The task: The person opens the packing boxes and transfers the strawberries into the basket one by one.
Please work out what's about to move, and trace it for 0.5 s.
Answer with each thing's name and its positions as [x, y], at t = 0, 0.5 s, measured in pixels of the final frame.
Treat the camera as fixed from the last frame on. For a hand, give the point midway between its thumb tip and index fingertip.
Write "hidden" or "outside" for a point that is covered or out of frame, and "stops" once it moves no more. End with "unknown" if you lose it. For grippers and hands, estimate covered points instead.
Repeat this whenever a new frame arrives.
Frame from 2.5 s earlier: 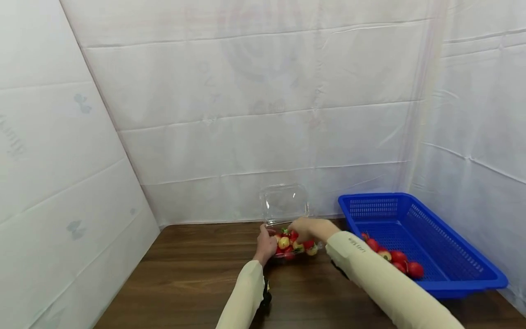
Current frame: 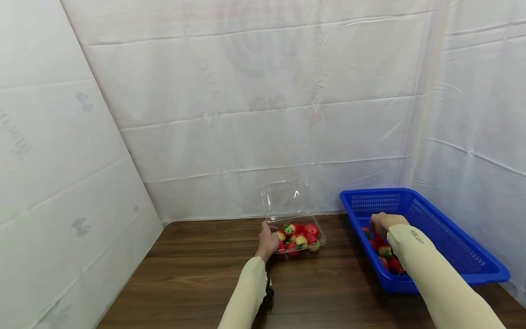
right hand: [371, 233] [344, 208]

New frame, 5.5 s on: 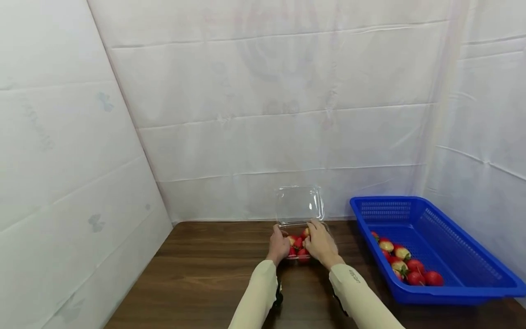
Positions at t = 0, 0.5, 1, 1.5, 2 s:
leafy red and yellow strawberry: [307, 231] [304, 233] [306, 234] [299, 223] [311, 182]
right hand: [302, 232] [298, 234] [298, 236] [295, 226] [305, 185]

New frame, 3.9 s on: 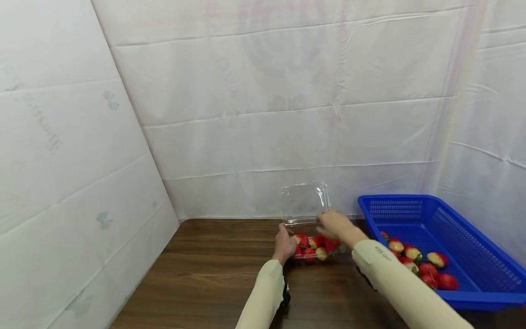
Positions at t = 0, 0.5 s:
right hand: [314, 228] [307, 247]

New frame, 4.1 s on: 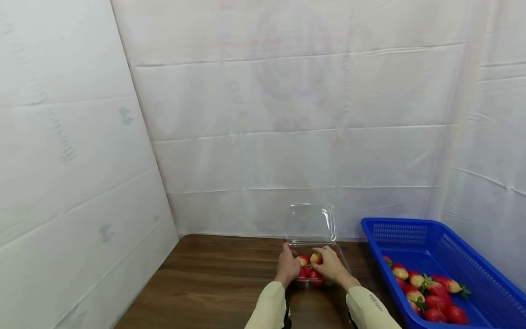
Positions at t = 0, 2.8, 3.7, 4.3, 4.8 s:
red and yellow strawberry: [316, 259] [420, 286] stops
leafy red and yellow strawberry: [302, 260] hidden [306, 254] [307, 252] [310, 252]
right hand: [306, 260] [294, 259] [299, 251] stops

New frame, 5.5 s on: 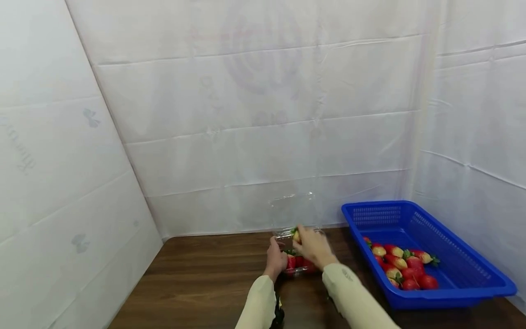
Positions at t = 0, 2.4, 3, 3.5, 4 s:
leafy red and yellow strawberry: [291, 260] hidden [295, 252] [296, 243] hidden

